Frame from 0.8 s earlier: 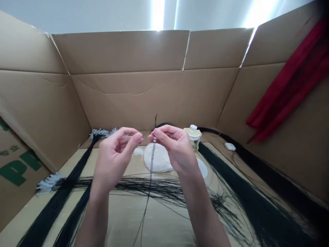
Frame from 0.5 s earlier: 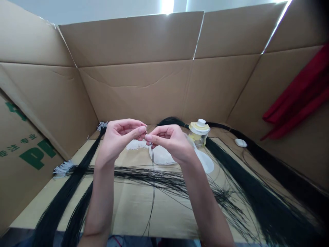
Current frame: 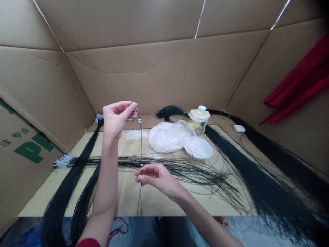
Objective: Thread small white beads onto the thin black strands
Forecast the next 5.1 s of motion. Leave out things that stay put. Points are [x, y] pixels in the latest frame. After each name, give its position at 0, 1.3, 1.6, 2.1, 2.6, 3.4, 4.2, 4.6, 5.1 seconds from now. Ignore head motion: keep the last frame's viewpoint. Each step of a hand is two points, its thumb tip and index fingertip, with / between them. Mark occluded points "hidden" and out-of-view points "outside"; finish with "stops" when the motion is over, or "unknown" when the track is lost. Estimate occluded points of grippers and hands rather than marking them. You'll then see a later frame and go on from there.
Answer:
thin black strand pair with beads: [141, 154] [182, 177] [181, 181] [173, 165] [166, 168] [183, 195] [176, 179] [171, 163] [189, 153]
left hand: [139, 104]/[137, 104] [187, 155]/[171, 109] [187, 151]/[157, 102] [181, 129]/[129, 87] [163, 119]/[117, 91] [169, 128]/[166, 133] [155, 119]/[152, 120] [138, 107]/[137, 105] [136, 131]/[134, 129]
right hand: [135, 178]/[137, 177] [173, 155]/[201, 147] [172, 156]/[199, 143] [160, 161]/[185, 151] [155, 183]/[176, 175] [163, 148]/[172, 145] [149, 128]/[154, 131] [146, 122]/[150, 123] [158, 118]/[166, 124]

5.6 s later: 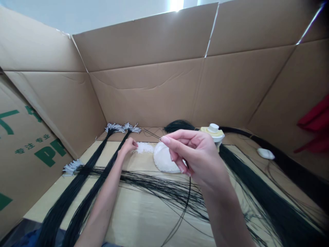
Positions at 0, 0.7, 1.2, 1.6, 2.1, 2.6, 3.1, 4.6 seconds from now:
thin black strand pair with beads: [190, 184] [162, 153] [164, 155] [155, 157] [157, 173] [156, 171] [168, 186] [169, 192]
small white bead: hidden [141, 142] [143, 144] [143, 143] [152, 142] [151, 142] [154, 150] [150, 161]
left hand: [143, 142]/[142, 139] [148, 140]/[145, 140] [149, 142]/[145, 141] [150, 142]/[141, 140] [154, 135]/[147, 132] [151, 136]/[147, 133] [157, 145]/[156, 146] [154, 157]/[153, 157]
right hand: [159, 137]/[161, 143] [159, 159]/[170, 164] [163, 160]/[170, 166] [153, 158]/[153, 167] [151, 148]/[147, 155] [148, 147]/[148, 153] [151, 167]/[166, 182] [147, 174]/[164, 186]

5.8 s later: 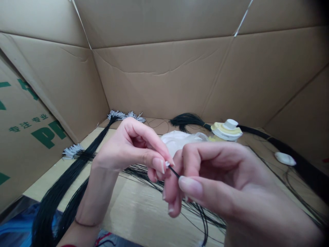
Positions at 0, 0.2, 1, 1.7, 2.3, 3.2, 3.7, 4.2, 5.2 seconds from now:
thin black strand pair with beads: hidden hidden hidden [197, 216] [202, 223] [205, 225] hidden [203, 228] [198, 227]
small white bead: [167, 164] [168, 164] [169, 163] [167, 174] [167, 170] [167, 173] [167, 177] [167, 178] [162, 184]
left hand: [166, 165]/[169, 158] [169, 166]/[172, 159] [172, 169]/[173, 161] [171, 179]/[189, 173] [174, 176]/[186, 165] [172, 175]/[190, 168] [168, 176]/[187, 171] [170, 181]/[187, 175] [168, 190]/[179, 188]

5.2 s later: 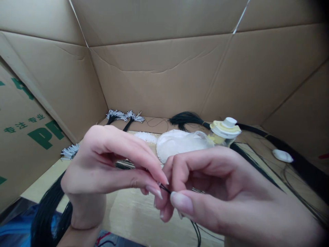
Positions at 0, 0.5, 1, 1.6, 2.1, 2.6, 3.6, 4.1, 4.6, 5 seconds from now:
thin black strand pair with beads: [197, 230] [180, 214] [173, 203] [170, 205] [179, 209] [185, 216] [185, 229] hidden hidden hidden
small white bead: [159, 185] hidden hidden hidden [159, 165] [162, 175] [165, 176] [163, 183] [166, 175] [167, 179]
left hand: [166, 192]/[177, 189] [163, 186]/[174, 190] [162, 175]/[173, 162] [168, 168]/[178, 166] [166, 169]/[177, 164] [169, 184]/[178, 177] [166, 174]/[173, 169] [162, 176]/[168, 172] [171, 174]/[170, 172] [172, 180]/[174, 175]
right hand: [162, 197]/[181, 210] [160, 185]/[167, 199] [161, 169]/[171, 189] [154, 184]/[163, 186] [155, 187]/[172, 194] [160, 192]/[175, 197] [163, 183]/[163, 184] [163, 191]/[172, 218] unknown

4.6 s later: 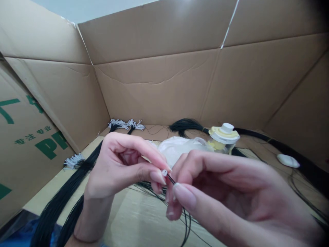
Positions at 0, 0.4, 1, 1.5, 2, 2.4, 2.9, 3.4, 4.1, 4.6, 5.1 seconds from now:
thin black strand pair with beads: [187, 221] [187, 223] [186, 225] [186, 224] [189, 227] [193, 226] [185, 217] [177, 205] [160, 199] [154, 200] [151, 205]
small white bead: [164, 173] [165, 176] [166, 177] [166, 177] [163, 184] [168, 185] [169, 183] [168, 165] [160, 157] hidden hidden
left hand: [169, 172]/[167, 169] [170, 177]/[171, 172] [167, 178]/[168, 174] [169, 176]/[171, 172] [166, 185]/[172, 180] [171, 181]/[176, 181] [173, 186]/[179, 179] [172, 161]/[170, 165] [164, 152]/[160, 159] [160, 150]/[161, 158] [163, 145]/[161, 153]
right hand: [164, 182]/[176, 209] [167, 189]/[178, 214] [167, 192]/[177, 217] [167, 191]/[179, 218] [166, 191]/[179, 217] [171, 193]/[184, 218] [161, 193]/[179, 211] [164, 162]/[171, 183] [153, 166]/[159, 167] [149, 165]/[157, 160] [148, 170]/[158, 162]

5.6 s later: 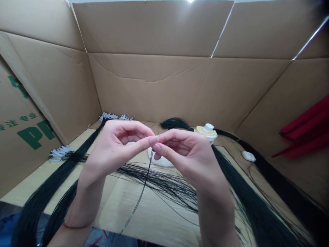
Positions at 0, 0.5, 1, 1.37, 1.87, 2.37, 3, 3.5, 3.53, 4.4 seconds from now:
thin black strand pair with beads: [145, 182] [135, 186] [125, 162] [127, 175] [129, 194] [129, 182] [143, 186] [164, 205] [166, 207] [232, 223]
small white bead: hidden hidden [127, 178] [128, 170] [131, 188] [130, 180] [143, 184] [164, 200] [166, 204] hidden
small white bead: hidden hidden hidden hidden hidden hidden hidden [127, 136] [129, 134] [201, 157]
left hand: [163, 145]/[159, 143] [159, 135]/[154, 139] [135, 108]/[128, 117] [146, 112]/[138, 122] [151, 126]/[146, 131] [138, 108]/[139, 118] [128, 139]/[126, 137] [132, 130]/[129, 128] [133, 128]/[130, 125] [212, 154]/[193, 137]
right hand: [144, 152]/[151, 145] [140, 150]/[146, 143] [116, 200]/[124, 178] [125, 154]/[130, 149] [139, 144]/[142, 144] [134, 128]/[137, 132] [142, 139]/[146, 141] [156, 150]/[159, 152] [157, 150]/[160, 154] [209, 178]/[232, 210]

